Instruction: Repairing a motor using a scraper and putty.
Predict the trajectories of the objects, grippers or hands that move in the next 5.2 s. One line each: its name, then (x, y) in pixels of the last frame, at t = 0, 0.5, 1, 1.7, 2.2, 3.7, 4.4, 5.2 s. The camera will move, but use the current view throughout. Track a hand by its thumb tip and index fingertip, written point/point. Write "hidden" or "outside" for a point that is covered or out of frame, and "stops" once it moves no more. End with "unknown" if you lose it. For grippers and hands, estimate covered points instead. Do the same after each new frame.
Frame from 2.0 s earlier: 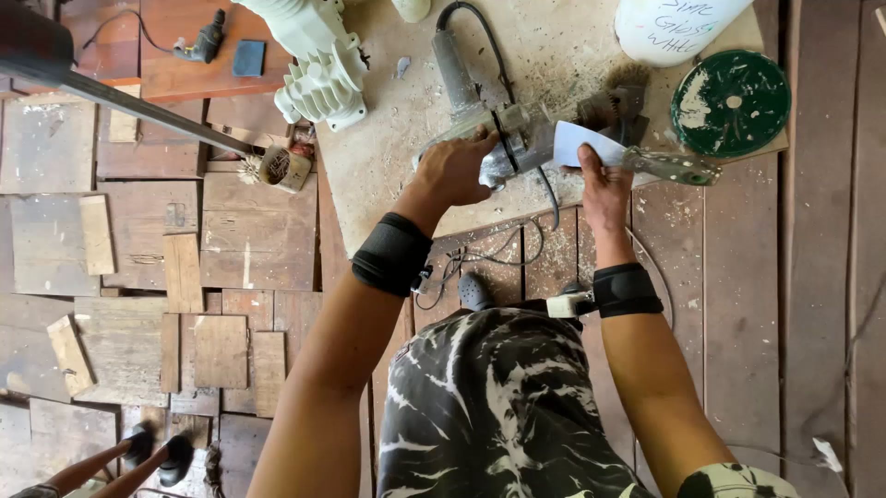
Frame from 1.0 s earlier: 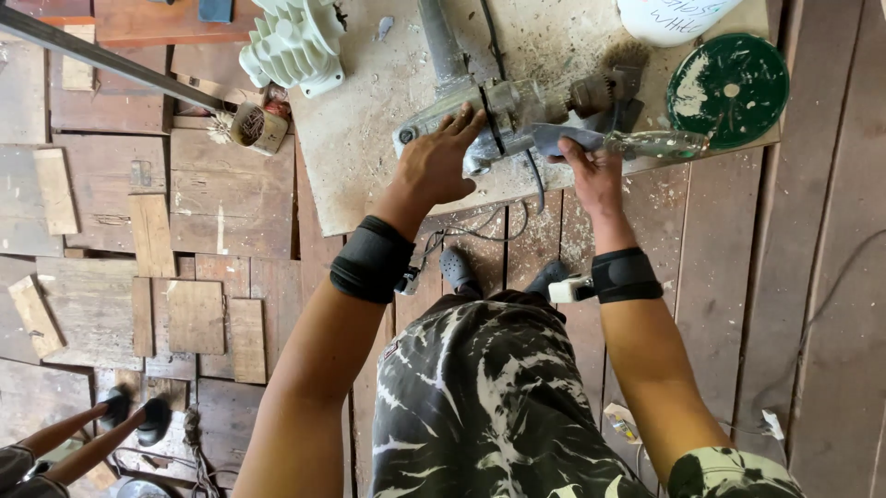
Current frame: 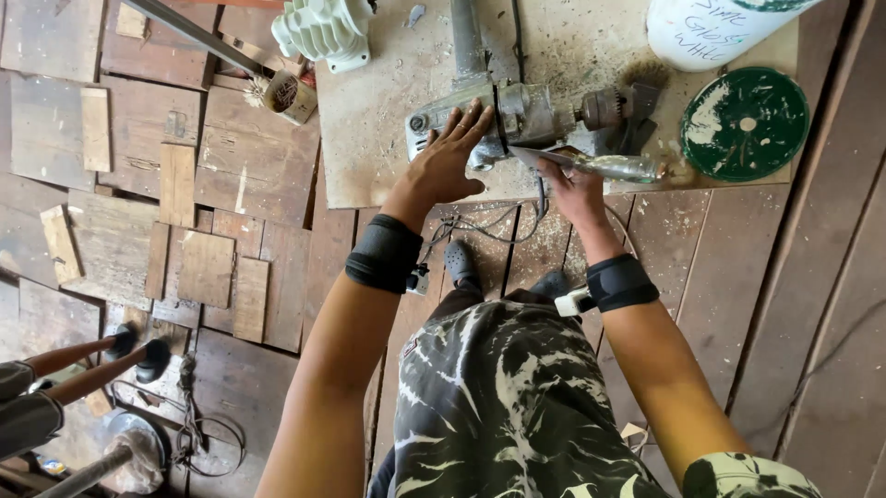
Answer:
metal scraper with green handle: (581, 163) (572, 163) (569, 176) (562, 173) (575, 185) (562, 130) (547, 131) (563, 139)
left hand: (478, 190)/(492, 106) (478, 193)/(487, 107) (476, 194)/(488, 110) (476, 195)/(487, 110) (477, 196)/(496, 109) (481, 165)/(456, 72) (480, 161)/(452, 79) (485, 161)/(465, 94)
right hand: (542, 166)/(547, 162) (530, 164)/(527, 162) (525, 174)/(524, 168) (521, 175)/(517, 169) (529, 179)/(523, 166) (524, 136)/(539, 115) (509, 150)/(525, 120) (517, 148)/(545, 126)

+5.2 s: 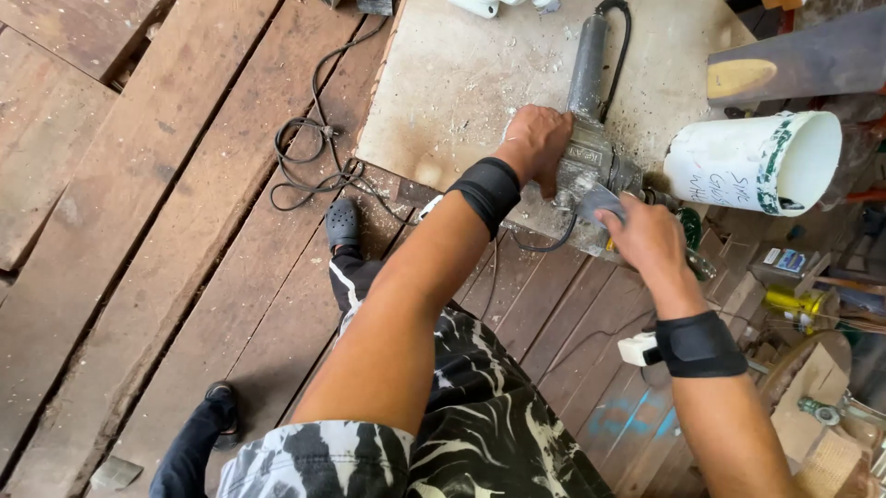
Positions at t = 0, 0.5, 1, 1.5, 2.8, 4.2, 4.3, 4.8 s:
metal scraper with green handle: (640, 232) (632, 245) (593, 260) (551, 259) (547, 238) (552, 233) stops
large grey electric drill motor: (595, 166) (599, 169) (605, 180) (601, 179) (597, 194) stops
left hand: (544, 196)/(556, 127) (547, 198)/(561, 124) (548, 201)/(570, 131) (552, 193)/(570, 129) (591, 172)/(559, 145) (588, 167)/(564, 143) stops
right hand: (597, 213)/(619, 209) (584, 219)/(606, 219) (589, 232)/(589, 227) (553, 234)/(565, 217) (547, 234)/(555, 229) (550, 228)/(550, 242) stops

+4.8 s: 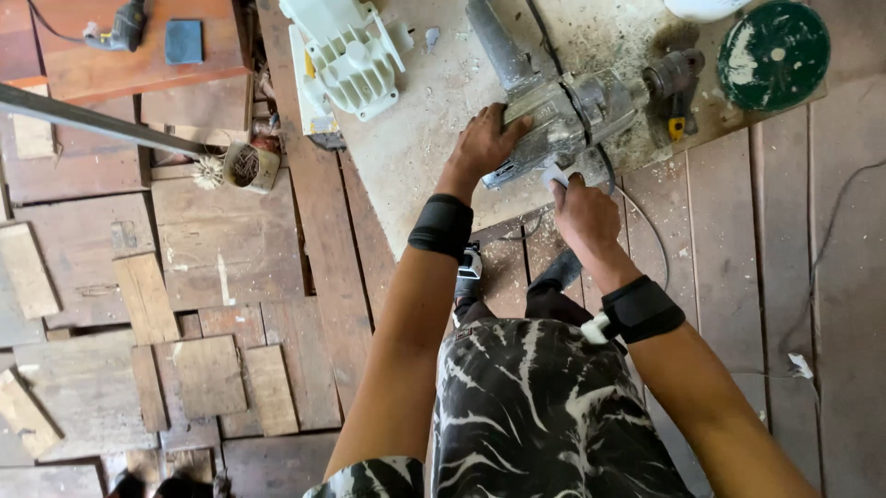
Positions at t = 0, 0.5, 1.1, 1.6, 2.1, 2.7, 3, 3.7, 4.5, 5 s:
large grey electric drill motor: (568, 118) (552, 110) (548, 109) (553, 112) (556, 107) (549, 115) (552, 113) (565, 110) (573, 107) (583, 107)
left hand: (528, 119)/(505, 112) (509, 108)/(488, 102) (516, 101)/(484, 121) (524, 105)/(491, 117) (525, 104)/(490, 119) (518, 104)/(485, 121) (515, 107)/(484, 124) (533, 100)/(498, 115) (544, 100)/(509, 107) (553, 98)/(516, 103)
right hand: (553, 183)/(571, 195) (539, 175)/(554, 176) (562, 176)/(572, 176) (555, 184)/(567, 184) (561, 183)/(567, 182) (552, 185)/(559, 187) (549, 181)/(559, 182) (574, 194)/(584, 198) (572, 188)/(582, 193) (572, 190)/(584, 188)

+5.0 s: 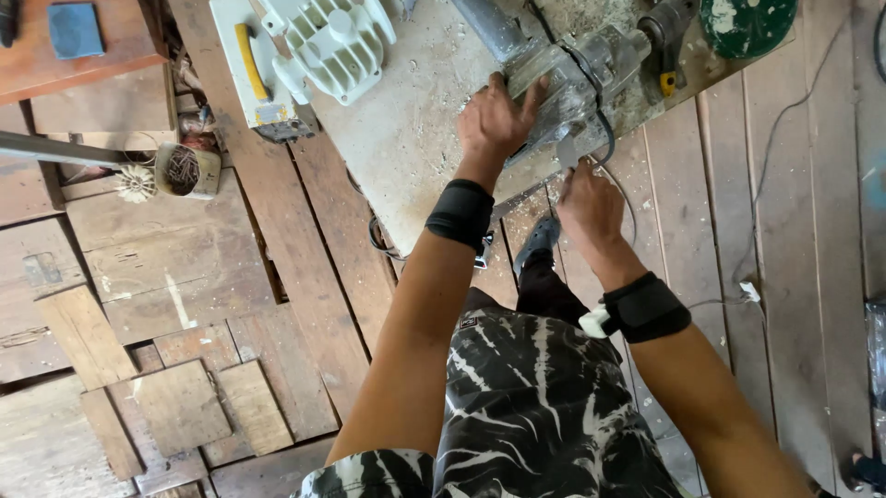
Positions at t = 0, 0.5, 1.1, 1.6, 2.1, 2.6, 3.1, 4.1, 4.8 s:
metal scraper with green handle: (572, 166) (568, 167) (577, 187) (577, 181) (587, 201) (572, 207) (584, 216) (579, 190) (567, 172)
large grey electric drill motor: (576, 83) (574, 80) (569, 86) (574, 80) (569, 86) (572, 84) (572, 80) (560, 85) (557, 85)
left hand: (545, 77)/(500, 82) (546, 74)/(498, 80) (541, 79)/(495, 85) (546, 77)/(502, 83) (543, 83)/(497, 82) (546, 79)/(498, 85) (543, 77)/(497, 79) (534, 81)/(492, 87) (528, 84)/(486, 93)

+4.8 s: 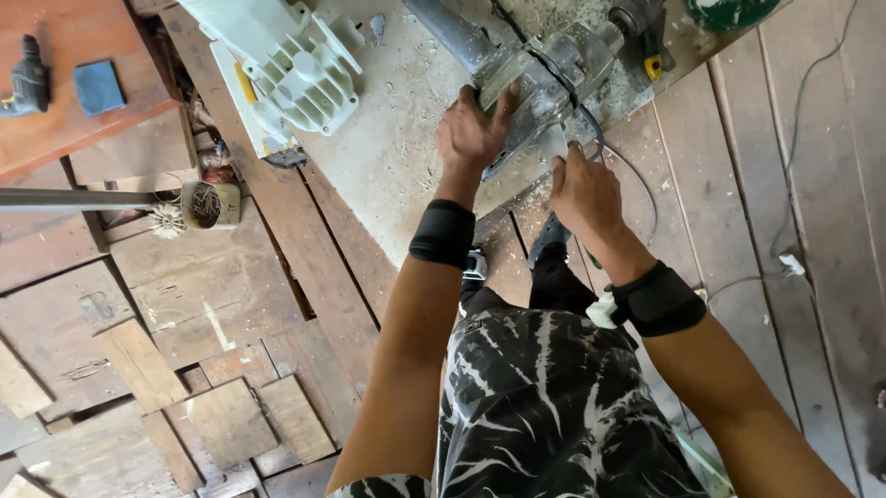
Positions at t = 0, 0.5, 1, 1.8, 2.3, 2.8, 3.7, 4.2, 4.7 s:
metal scraper with green handle: (563, 169) (553, 147) (548, 153) (544, 159) (531, 164) (531, 156) (532, 149) (546, 139) (547, 145)
large grey electric drill motor: (545, 83) (537, 91) (525, 90) (529, 90) (529, 91) (528, 88) (527, 87) (530, 83) (537, 84)
left hand: (514, 86)/(476, 98) (510, 96)/(470, 109) (494, 93)/(457, 105) (499, 94)/(463, 105) (500, 90)/(461, 103) (498, 89)/(460, 101) (498, 88)/(458, 98) (502, 88)/(464, 98) (509, 85)/(466, 92)
right hand: (555, 162)/(567, 158) (552, 152)/(561, 142) (540, 163)/(548, 155) (537, 172)/(540, 166) (530, 180)/(525, 159) (531, 177)/(528, 166) (526, 158)/(532, 145) (538, 152)/(543, 145) (540, 152)/(539, 147)

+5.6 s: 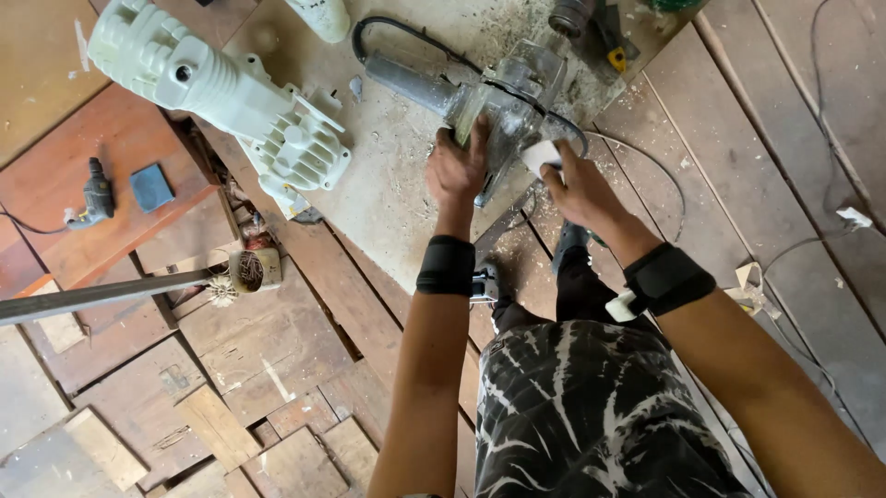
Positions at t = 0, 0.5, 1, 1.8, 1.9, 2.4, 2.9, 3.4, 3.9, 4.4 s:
metal scraper with green handle: (554, 174) (545, 196) (506, 192) (495, 185) (491, 183) (494, 185) (494, 186) (494, 186) (498, 192) (502, 195)
large grey electric drill motor: (507, 107) (499, 94) (507, 83) (502, 79) (502, 79) (503, 80) (498, 81) (498, 85) stops
left hand: (484, 117)/(453, 131) (471, 106)/(446, 128) (489, 130)/(448, 105) (478, 121)/(468, 131) (477, 120)/(467, 134) (470, 123)/(466, 137) (468, 124)/(461, 139) stops
right hand: (544, 169)/(554, 143) (534, 160)/(554, 132) (493, 158)/(520, 142) (492, 147)/(498, 132) (488, 144)/(497, 136) (492, 140)/(495, 143) (492, 139)/(494, 144) (494, 138)/(495, 143) (496, 147)/(496, 150) (486, 164)/(504, 149)

